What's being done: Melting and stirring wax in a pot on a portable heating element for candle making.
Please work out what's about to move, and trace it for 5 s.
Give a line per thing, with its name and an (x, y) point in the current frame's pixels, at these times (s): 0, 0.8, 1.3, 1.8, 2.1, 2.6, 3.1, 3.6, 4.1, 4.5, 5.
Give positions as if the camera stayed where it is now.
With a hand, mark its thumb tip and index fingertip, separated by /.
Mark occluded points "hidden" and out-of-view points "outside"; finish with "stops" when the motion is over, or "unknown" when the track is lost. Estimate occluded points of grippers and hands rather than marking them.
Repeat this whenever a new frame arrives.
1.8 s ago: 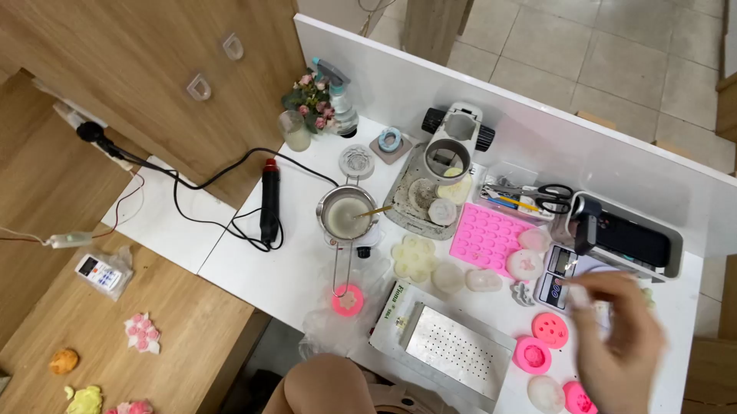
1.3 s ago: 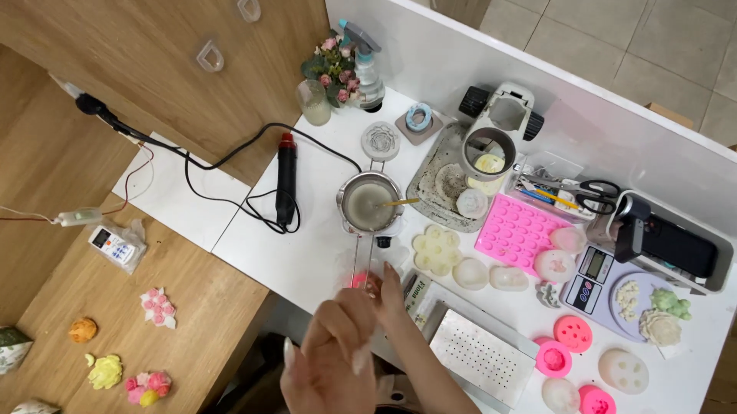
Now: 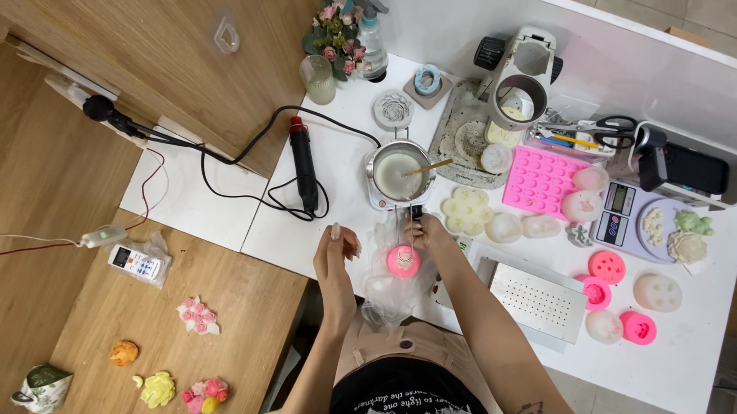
round pink silicone mold with pale flower center: (403, 261) (403, 261) (402, 253) (400, 255) (443, 240) (465, 136) (465, 128) stops
left hand: (332, 228)/(351, 250) (335, 225)/(351, 247) (393, 295)/(384, 297) (381, 277)/(385, 274) (375, 275)/(387, 272) (361, 295)/(371, 273) (324, 287)/(331, 254) (332, 275)/(338, 248) (334, 270)/(344, 242) (295, 272)/(308, 243) (224, 297)/(231, 231)
right hand: (412, 216)/(410, 215) (422, 215)/(418, 225) (414, 272)/(406, 240) (405, 274)/(410, 239) (445, 264)/(452, 228) (466, 154)/(473, 121) (461, 176)/(471, 154) (374, 302)/(381, 292) (388, 287)/(410, 289) (450, 290)/(456, 293) (472, 202)/(483, 199)

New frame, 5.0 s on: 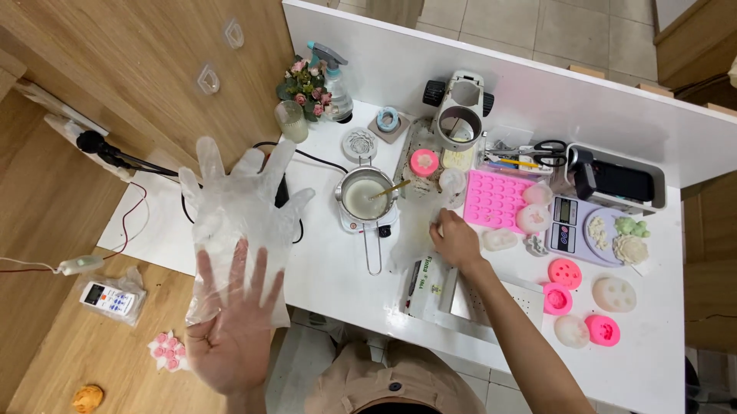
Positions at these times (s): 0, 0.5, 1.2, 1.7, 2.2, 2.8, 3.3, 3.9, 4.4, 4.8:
left hand: (204, 308)/(212, 248) (375, 292)/(376, 233) (421, 230)/(419, 179) (411, 219)/(415, 166) (459, 235)/(474, 200) (460, 243)/(478, 226) (454, 249)/(474, 252) (464, 273)/(483, 275) (468, 269)/(488, 271) (488, 277)/(506, 279)
right hand: (435, 225)/(444, 222) (429, 235)/(459, 211) (422, 305)/(435, 290) (446, 284)/(430, 255) (498, 238)/(495, 205) (537, 221)/(520, 185) (589, 224)/(539, 174) (618, 207)/(590, 160) (646, 191)/(607, 142) (685, 180)/(634, 134)

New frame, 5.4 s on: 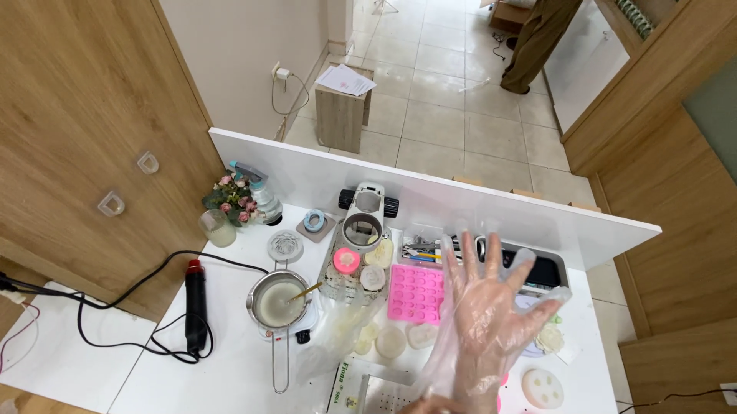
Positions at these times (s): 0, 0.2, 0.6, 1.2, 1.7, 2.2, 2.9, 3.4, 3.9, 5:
left hand: (552, 306)/(517, 257) (587, 318)/(556, 271) (583, 324)/(557, 279) (464, 393)/(456, 375) (346, 407)/(342, 411) outside (362, 353)/(358, 353) (368, 316)/(380, 316) (350, 336)/(351, 313) (362, 292)/(375, 269)
right hand: (543, 300)/(510, 255) (531, 317)/(506, 278) (543, 338)/(519, 300) (580, 293)/(563, 263) (411, 312)/(418, 325) (372, 328)/(372, 327) (455, 331)/(454, 327) (452, 328)/(454, 322) (468, 307)/(465, 305) (422, 300)/(442, 270)

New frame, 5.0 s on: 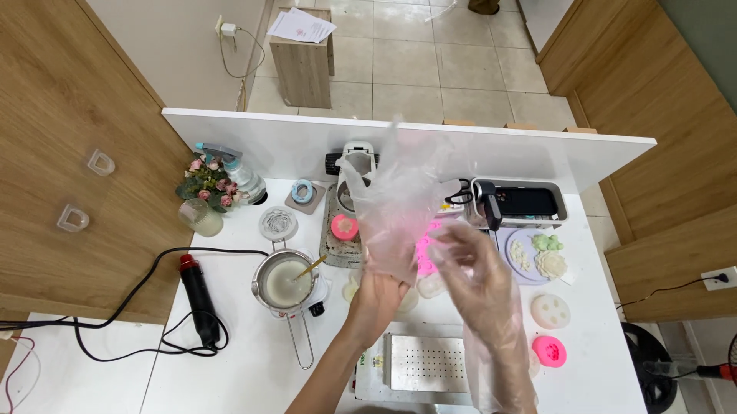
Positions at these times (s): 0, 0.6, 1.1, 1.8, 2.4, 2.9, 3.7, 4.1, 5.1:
left hand: (375, 257)/(383, 231) (370, 253)/(359, 223) (346, 236)/(364, 217) (272, 213)/(315, 174) (236, 227)/(303, 171) (233, 274)/(321, 217) (114, 292)/(178, 221) (325, 331)/(351, 304) (367, 330)/(380, 323)
right hand: (442, 254)/(457, 220) (405, 287)/(410, 268) (385, 328)/(384, 311) (390, 375)/(373, 354) (362, 395)/(359, 378) (351, 365)/(365, 332) (369, 347)/(352, 362) (426, 307)/(360, 296) (505, 319)/(415, 302)

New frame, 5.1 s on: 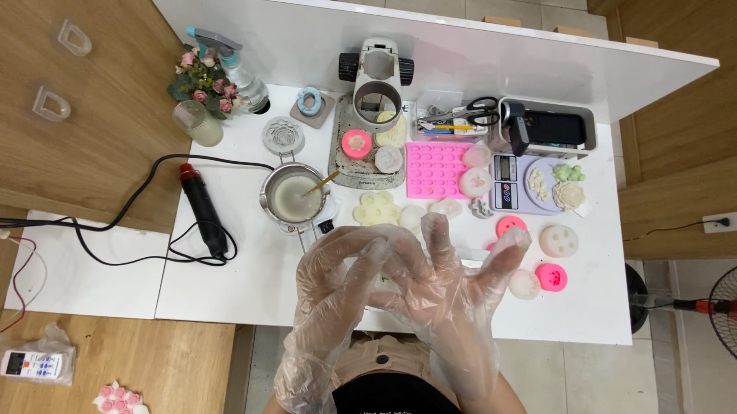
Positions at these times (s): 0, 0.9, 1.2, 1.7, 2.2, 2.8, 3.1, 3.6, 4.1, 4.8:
gold stirring spoon: (320, 185) (320, 185) (320, 185) (320, 185) (320, 185) (320, 185) (320, 185) (292, 195) (257, 185) (289, 189)
left hand: (381, 246)/(395, 241) (268, 238)/(349, 165) (332, 278)/(367, 171) (403, 236)/(389, 200) (468, 339)/(470, 311) (409, 327)/(404, 325) (297, 268)/(292, 262) (317, 255)/(339, 266) (321, 255)/(337, 269) (325, 253)/(341, 265)
right hand: (525, 245)/(435, 221) (552, 224)/(503, 190) (572, 241)/(513, 191) (484, 228)/(479, 170) (506, 206)/(495, 173) (388, 184)/(388, 177) (329, 187)/(339, 181) (312, 186)/(314, 192) (289, 190)/(292, 184) (321, 178)/(323, 194)

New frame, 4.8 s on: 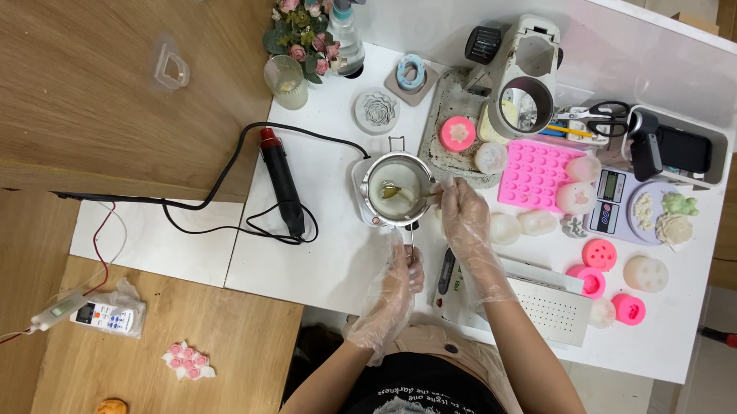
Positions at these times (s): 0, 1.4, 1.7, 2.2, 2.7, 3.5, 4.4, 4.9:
gold stirring spoon: (415, 193) (417, 201) (412, 203) (411, 196) (401, 194) (395, 184) (412, 205) (415, 206)
right hand: (442, 180)/(434, 195) (427, 198)/(424, 198) (427, 212)/(425, 196) (424, 212)/(419, 200) (408, 189)/(420, 193) (410, 177)/(411, 172) (432, 207)/(435, 202) (428, 218)/(441, 221)

